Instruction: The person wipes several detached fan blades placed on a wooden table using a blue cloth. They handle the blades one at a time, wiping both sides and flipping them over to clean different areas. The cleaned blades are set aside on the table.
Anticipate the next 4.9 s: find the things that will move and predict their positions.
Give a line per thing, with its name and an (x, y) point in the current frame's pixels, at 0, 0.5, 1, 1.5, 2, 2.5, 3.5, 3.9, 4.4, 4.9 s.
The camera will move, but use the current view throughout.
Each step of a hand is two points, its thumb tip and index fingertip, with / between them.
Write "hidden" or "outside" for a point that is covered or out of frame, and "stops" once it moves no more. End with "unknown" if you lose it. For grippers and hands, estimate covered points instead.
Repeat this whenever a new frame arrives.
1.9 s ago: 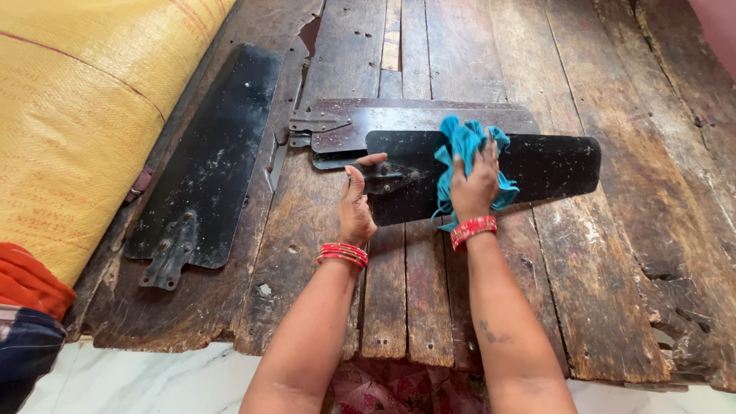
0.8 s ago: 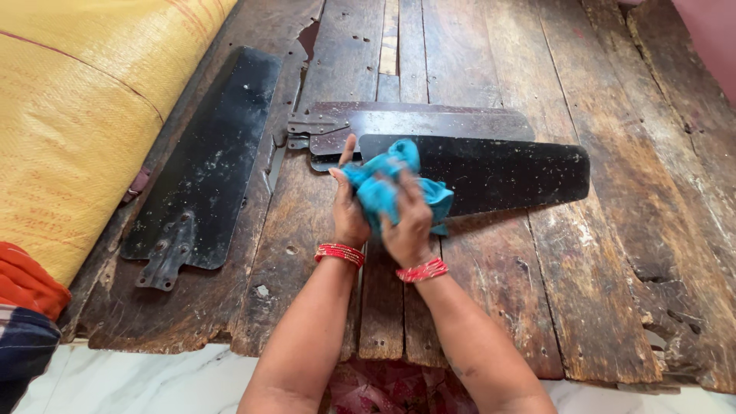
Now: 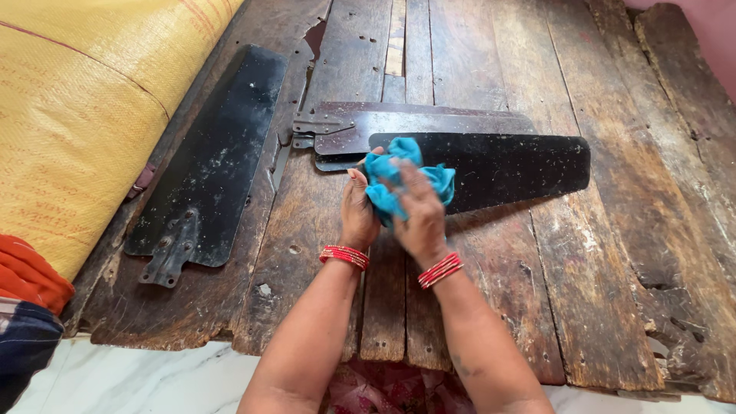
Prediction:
black fan blade: (471, 174) (469, 178) (467, 179) (475, 180) (482, 183) (492, 184) (473, 182) (464, 188) (458, 183) (454, 187)
blue cloth: (406, 181) (417, 180) (422, 174) (433, 172) (446, 168) (462, 163) (441, 184) (442, 194) (436, 194) (449, 195)
left hand: (351, 171)/(382, 152) (340, 170)/(373, 161) (370, 174)/(369, 168) (381, 183)/(363, 159) (388, 187)/(381, 164) (397, 190)/(394, 168) (381, 181)/(366, 164) (360, 178)/(351, 175) (364, 182)/(351, 175) (355, 183)/(341, 174)
right hand: (398, 197)/(392, 178) (392, 201)/(389, 183) (399, 195)/(394, 174) (399, 195)/(397, 172) (415, 182)/(417, 153) (433, 162)/(428, 144) (405, 190)/(414, 163) (418, 195)/(426, 167) (423, 203)/(413, 197) (431, 200)/(425, 183)

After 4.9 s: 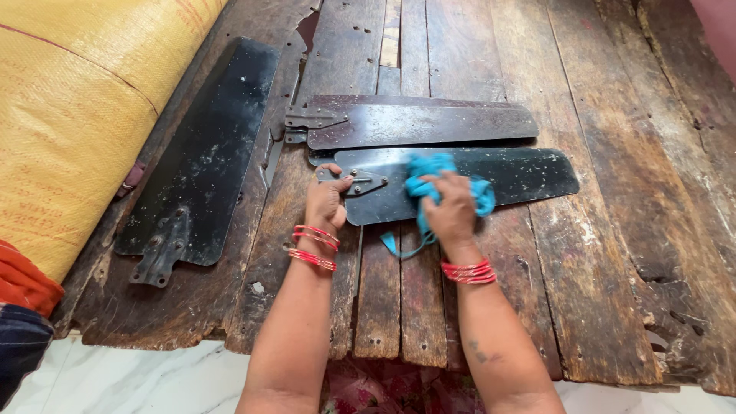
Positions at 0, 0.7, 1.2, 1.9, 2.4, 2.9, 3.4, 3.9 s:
black fan blade: (451, 182) (433, 191) (432, 196) (432, 197) (428, 196) stops
blue cloth: (445, 190) (458, 190) (455, 194) (429, 190) (445, 188) (464, 194) (485, 191) (481, 191)
left hand: (350, 178)/(336, 169) (316, 172)/(314, 164) (314, 170)/(290, 185) (394, 197)/(386, 167) (401, 200)/(386, 168) (398, 200)/(385, 174) (394, 200)/(389, 175) (418, 200)/(416, 174)
right hand: (427, 195)/(420, 178) (431, 189)/(435, 169) (435, 197)/(428, 180) (401, 195)/(399, 174) (416, 190)/(419, 168) (430, 196)/(441, 172) (447, 190)/(462, 165) (442, 196)/(457, 168)

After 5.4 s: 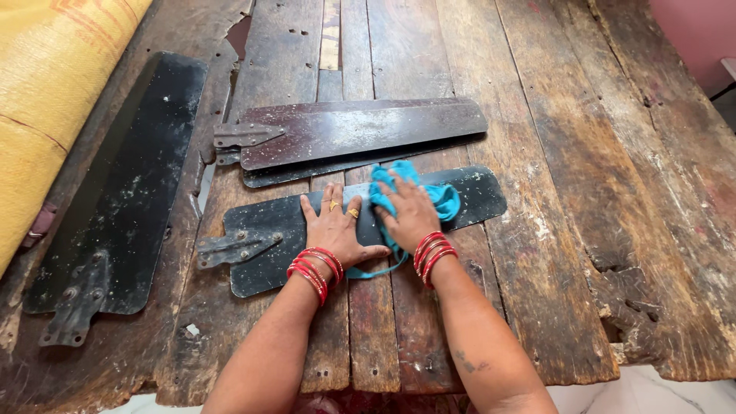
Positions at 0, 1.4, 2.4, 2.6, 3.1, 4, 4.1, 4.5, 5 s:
blue cloth: (411, 195) (400, 195) (467, 188) (443, 198) (443, 195) (416, 190) (453, 183) (380, 199) (356, 196)
left hand: (388, 254)/(355, 197) (388, 253)/(357, 195) (397, 251)/(367, 196) (396, 251)/(366, 195) (399, 249)/(368, 194) (399, 252)/(367, 194) (400, 252)/(367, 194) (369, 194)/(358, 180) (297, 184)/(286, 175)
right hand: (379, 211)/(380, 183) (381, 214)/(387, 182) (438, 196)/(451, 170) (432, 220)/(433, 194) (432, 213)/(434, 186) (401, 204)/(406, 178) (430, 190)/(442, 168) (358, 226)/(369, 189) (339, 212)/(342, 188)

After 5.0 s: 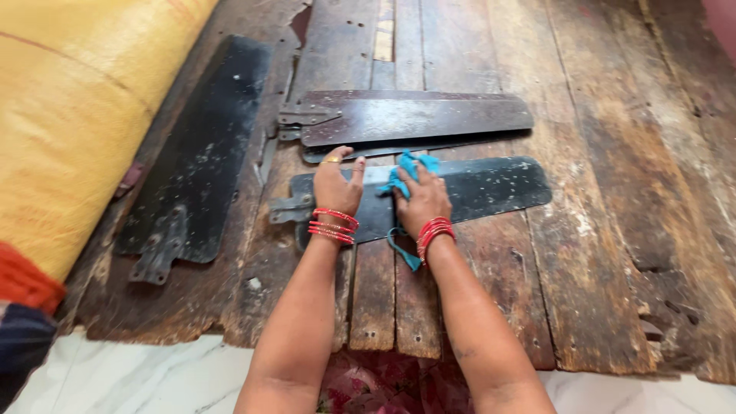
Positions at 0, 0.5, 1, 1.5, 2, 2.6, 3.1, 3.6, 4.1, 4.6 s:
blue cloth: (412, 177) (420, 177) (371, 184) (314, 179) (387, 181) (328, 237) (407, 191) (366, 208) (367, 208) (411, 188)
left hand: (361, 160)/(350, 152) (312, 186)/(292, 183) (302, 172)/(284, 177) (300, 163)/(281, 174) (317, 179)/(294, 179) (318, 186)/(297, 180) (318, 186)/(300, 180) (318, 186)/(304, 180) (327, 184)/(307, 176) (328, 186)/(310, 177)
right hand: (395, 190)/(399, 169) (403, 185)/(411, 164) (349, 206)/(357, 178) (324, 197)/(310, 188) (375, 185)/(372, 165) (336, 264)/(313, 248) (403, 205)/(396, 187) (366, 236)/(353, 213) (378, 221)/(365, 205) (409, 207)/(403, 192)

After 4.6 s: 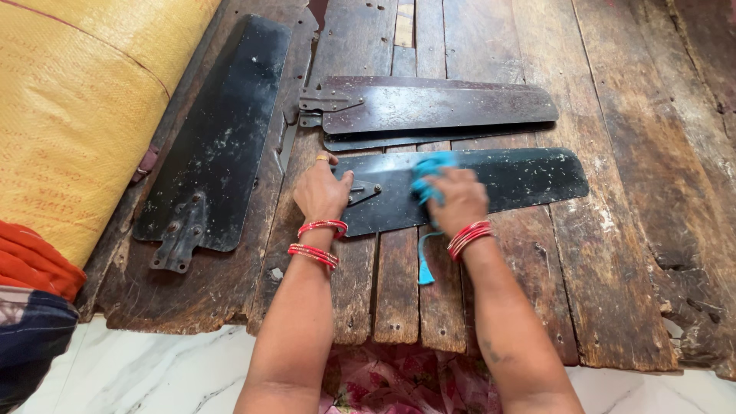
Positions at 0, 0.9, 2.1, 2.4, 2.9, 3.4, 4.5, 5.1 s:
black fan blade: (444, 186) (461, 174) (473, 160) (434, 160) (433, 172) (440, 179) stops
blue cloth: (434, 179) (475, 159) (475, 157) (455, 167) (450, 167) (351, 167) (449, 170) (444, 165)
left hand: (350, 174)/(331, 164) (360, 159)/(341, 146) (323, 148)/(316, 154) (287, 159)/(273, 163) (293, 156)/(290, 157) (293, 154)/(299, 161) (319, 149)/(314, 156) (430, 193)/(412, 154)
right hand: (431, 198)/(425, 183) (466, 164)/(475, 137) (479, 153)/(482, 138) (447, 158)/(454, 153) (444, 162)/(451, 145) (339, 188)/(339, 159) (419, 191)/(443, 155) (430, 189)/(438, 156)

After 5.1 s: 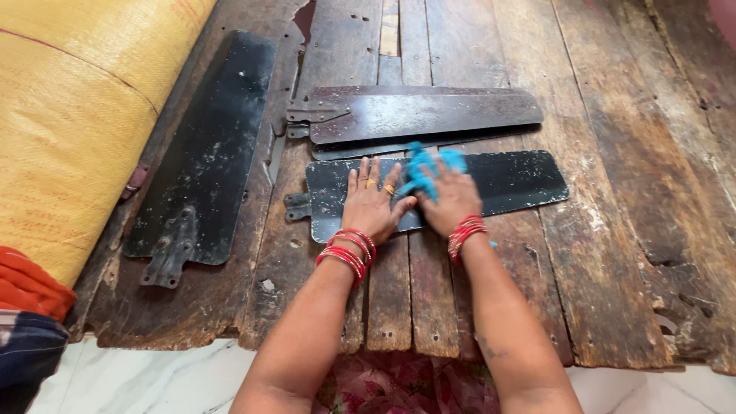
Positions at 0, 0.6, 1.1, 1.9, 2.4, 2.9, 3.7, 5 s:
black fan blade: (428, 190) (424, 191) (422, 192) (420, 193) (406, 195) (378, 201) stops
blue cloth: (430, 171) (442, 177) (455, 183) (461, 177) (486, 170) (454, 170) (484, 160) (491, 161)
left hand: (416, 200)/(397, 162) (425, 232)/(394, 169) (423, 233)/(396, 167) (456, 229)/(420, 164) (440, 229)/(407, 167) (435, 221)/(401, 166) (449, 221)/(417, 169) (449, 226)/(423, 158)
right hand: (418, 195)/(424, 163) (429, 199)/(433, 170) (444, 211)/(450, 176) (444, 201)/(452, 167) (468, 190)/(478, 159) (442, 191)/(443, 164) (467, 172)/(477, 149) (467, 176)/(479, 151)

